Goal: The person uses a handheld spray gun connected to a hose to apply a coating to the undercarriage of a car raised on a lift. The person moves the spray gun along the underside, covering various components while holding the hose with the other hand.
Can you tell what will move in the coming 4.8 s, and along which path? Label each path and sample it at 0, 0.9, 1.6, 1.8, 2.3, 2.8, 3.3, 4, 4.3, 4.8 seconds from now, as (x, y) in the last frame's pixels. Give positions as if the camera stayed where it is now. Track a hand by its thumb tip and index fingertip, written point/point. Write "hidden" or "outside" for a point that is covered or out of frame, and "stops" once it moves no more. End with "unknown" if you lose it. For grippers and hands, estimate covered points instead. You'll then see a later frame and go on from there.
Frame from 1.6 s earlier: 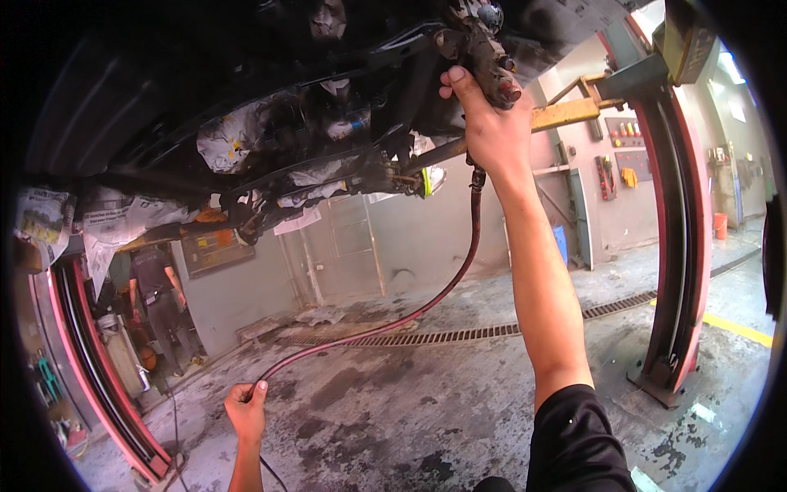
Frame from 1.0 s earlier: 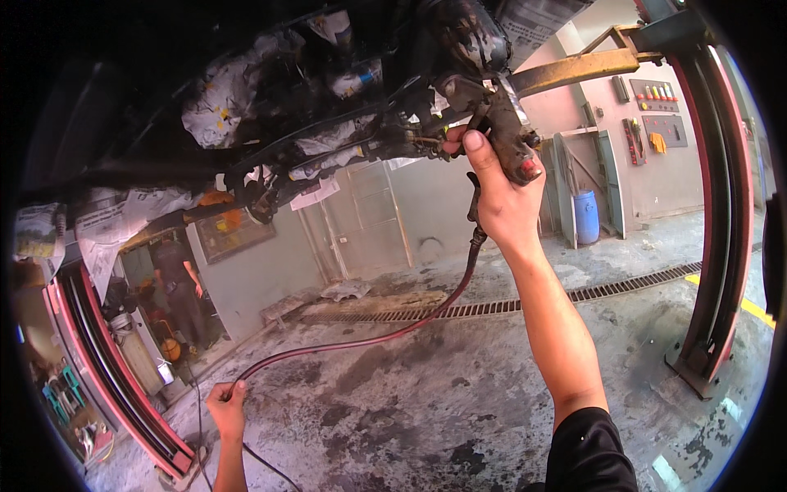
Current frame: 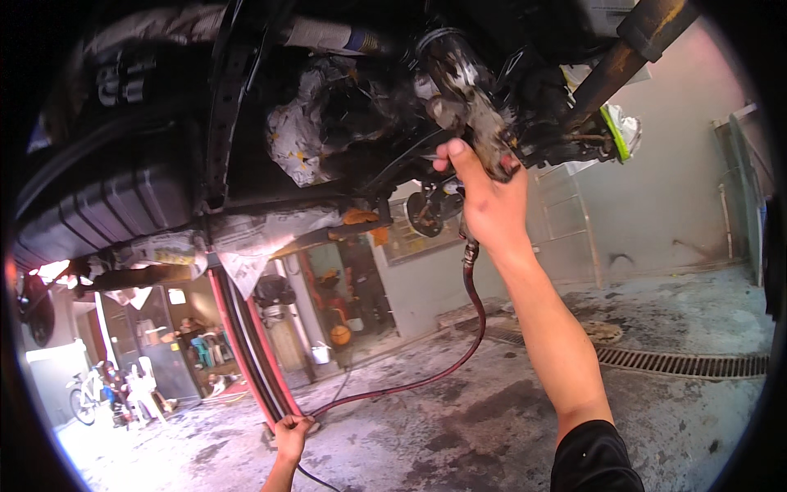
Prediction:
spray gun with black paint cup: (480, 121) (510, 41) (510, 50) (493, 29) (479, 28) (506, 50) (511, 44) (496, 62) (502, 36) (457, 58)
red air hose: (424, 381) (415, 396) (411, 411) (400, 414) (405, 415) (456, 394) (453, 384) (484, 392) (472, 362) (484, 363)
left hand: (309, 420)/(309, 425) (263, 455)/(261, 464) (251, 463)/(250, 471) (243, 465)/(244, 473) (245, 465)/(246, 473) (281, 447)/(281, 456) (289, 446)/(288, 454) (301, 447)/(302, 453) (307, 441)/(307, 449) (325, 433)/(325, 441)
right hand: (453, 138)/(445, 139) (484, 40)/(471, 48) (484, 47)/(473, 58) (471, 31)/(457, 45) (453, 27)/(441, 37) (486, 59)/(485, 69) (484, 53)/(474, 53) (480, 73)/(487, 63) (478, 49)/(495, 34) (440, 85)/(460, 60)

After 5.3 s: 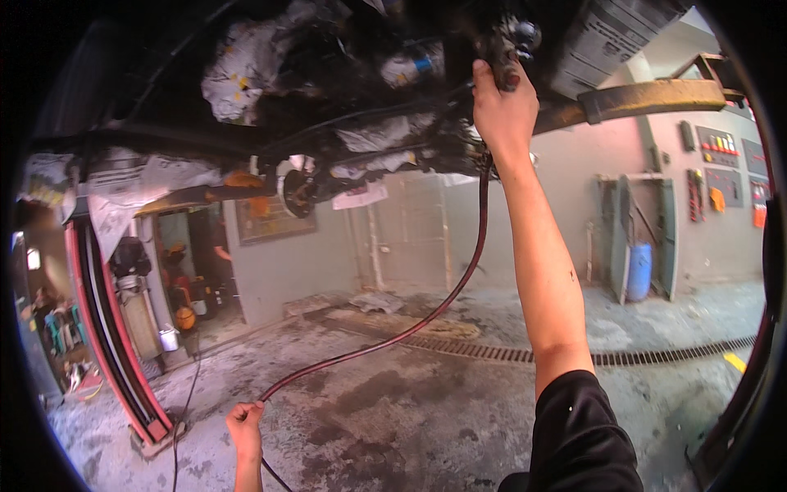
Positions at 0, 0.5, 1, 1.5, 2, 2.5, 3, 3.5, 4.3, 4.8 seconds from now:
spray gun with black paint cup: (505, 55) (480, 118) (493, 144) (479, 222) (417, 253) (332, 265) (320, 269) (332, 156) (194, 35) (214, 21)
red air hose: (406, 335) (422, 357) (427, 371) (414, 396) (390, 410) (308, 424) (290, 420) (311, 422) (284, 426) (298, 400)
left hand: (258, 404)/(258, 413) (278, 392)/(275, 401) (291, 383)/(292, 393) (351, 300)/(352, 287) (432, 193)/(443, 187) (329, 211)/(355, 206) (302, 213)/(349, 215) (293, 267)/(327, 245) (294, 310)/(320, 275) (297, 318)/(311, 285)
right hand: (476, 62)/(491, 51) (454, 140)/(483, 113) (468, 191)/(500, 150) (450, 267)/(477, 229) (407, 305)/(422, 270) (326, 317)/(334, 282) (312, 320)/(324, 288) (320, 216)/(355, 174) (203, 68)/(233, 52) (218, 61)/(250, 33)

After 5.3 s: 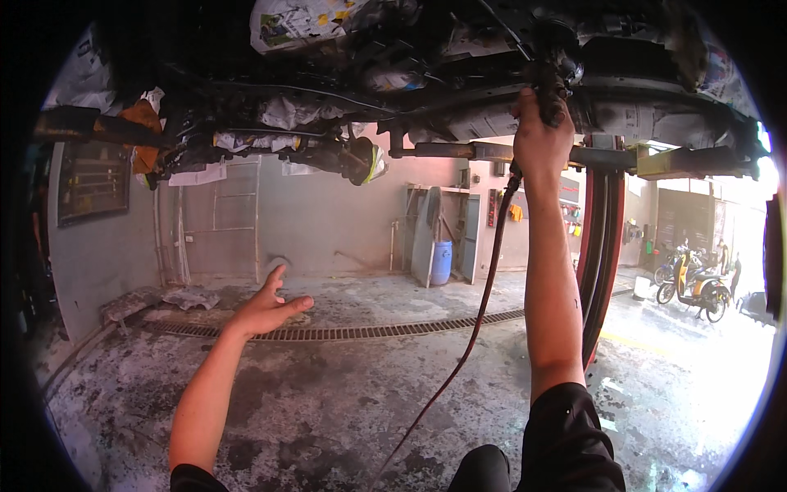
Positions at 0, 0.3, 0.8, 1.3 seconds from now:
red air hose: (467, 352) (458, 349) (457, 339) (457, 336)
right hand: (525, 89)/(530, 90) (521, 91)/(525, 92) (520, 91)/(524, 92) (511, 96)/(515, 105)

